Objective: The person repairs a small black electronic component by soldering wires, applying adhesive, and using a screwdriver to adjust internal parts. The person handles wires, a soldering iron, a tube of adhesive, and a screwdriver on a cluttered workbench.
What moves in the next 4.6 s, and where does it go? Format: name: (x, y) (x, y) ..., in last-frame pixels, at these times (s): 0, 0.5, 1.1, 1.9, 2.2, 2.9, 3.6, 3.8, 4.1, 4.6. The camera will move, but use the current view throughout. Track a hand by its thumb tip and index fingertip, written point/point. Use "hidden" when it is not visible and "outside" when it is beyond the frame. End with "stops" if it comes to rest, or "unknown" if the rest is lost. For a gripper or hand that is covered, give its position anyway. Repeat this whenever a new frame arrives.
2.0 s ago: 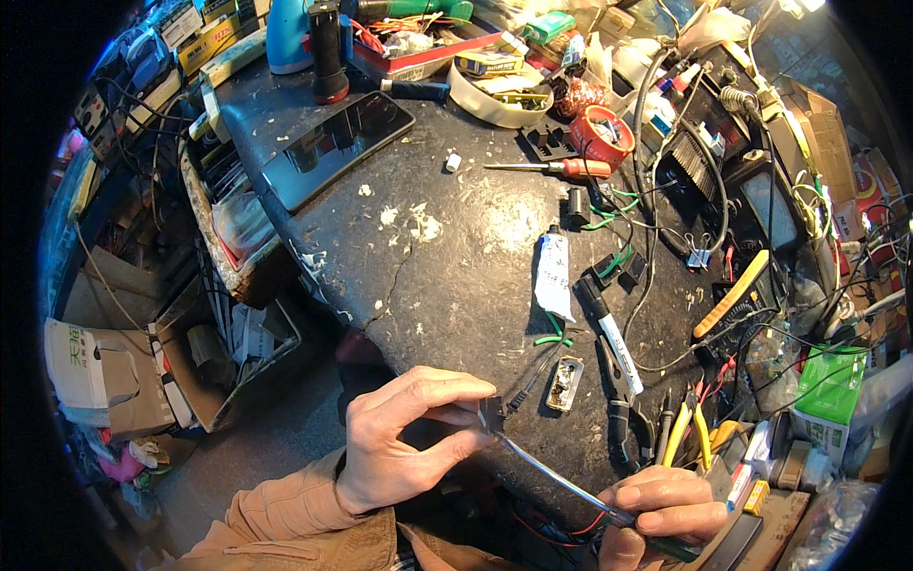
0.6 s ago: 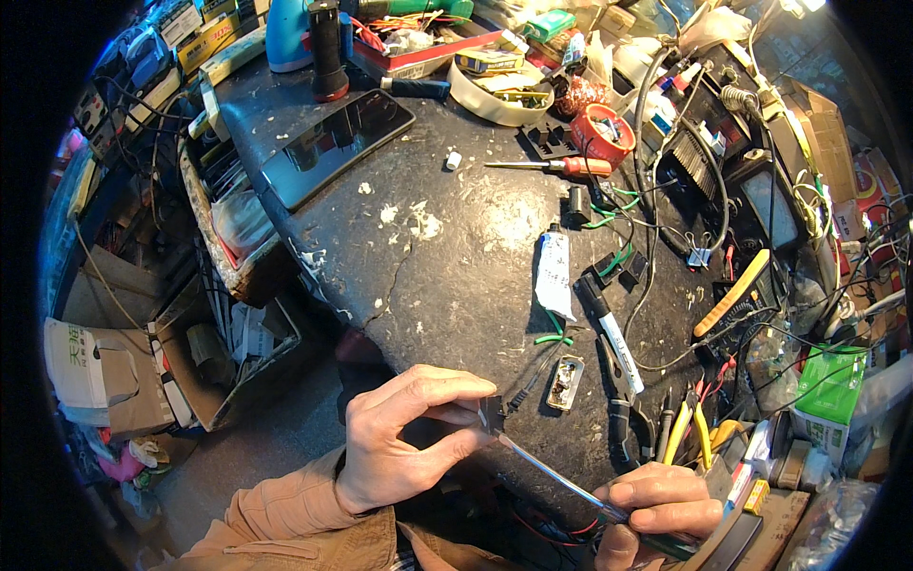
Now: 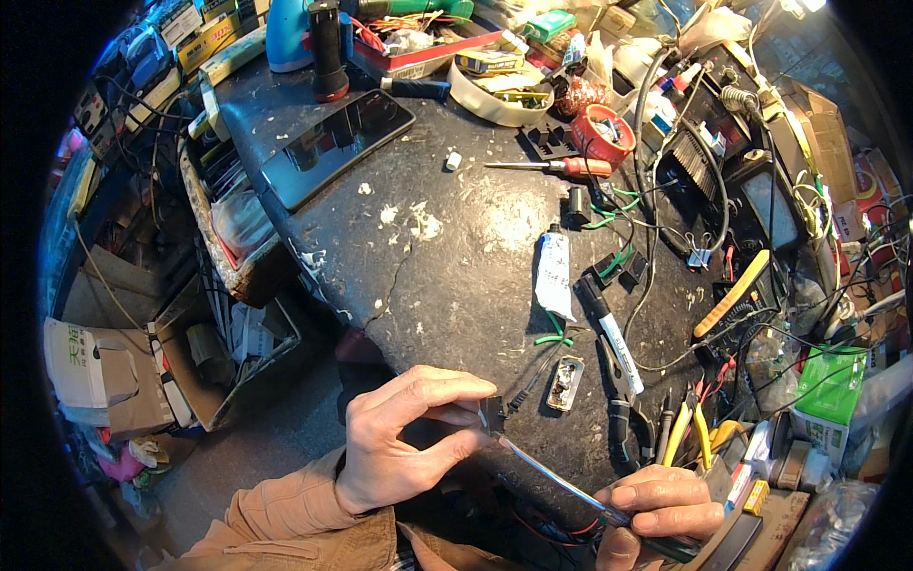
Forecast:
green-handled flathead screwdriver: (599, 505) (603, 500) (629, 480) (605, 485) stops
right hand: (600, 540)/(645, 514) (610, 541)/(658, 508) (645, 539)/(686, 493) (605, 520)/(649, 493) stops

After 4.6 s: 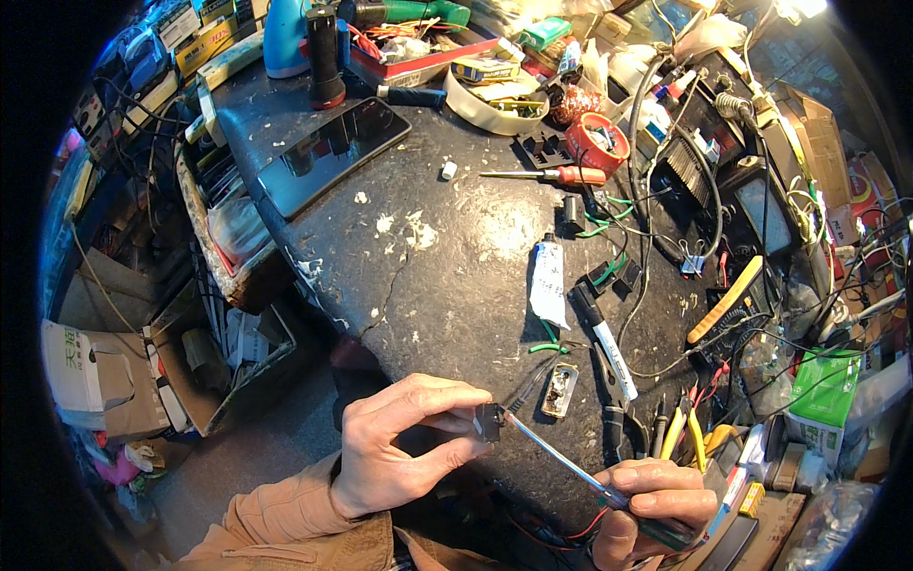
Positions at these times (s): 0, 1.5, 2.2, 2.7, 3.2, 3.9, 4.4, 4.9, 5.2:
green-handled flathead screwdriver: (601, 488) (629, 489) (592, 504) (591, 503) (591, 507) (591, 504) (590, 506) (613, 497) (616, 497)
right hand: (607, 524)/(643, 495) (651, 544)/(683, 501) (600, 545)/(640, 513) (594, 542)/(635, 513) (593, 543)/(634, 514) (594, 541)/(635, 512) (595, 545)/(636, 515) (636, 546)/(670, 508) (641, 543)/(673, 508)

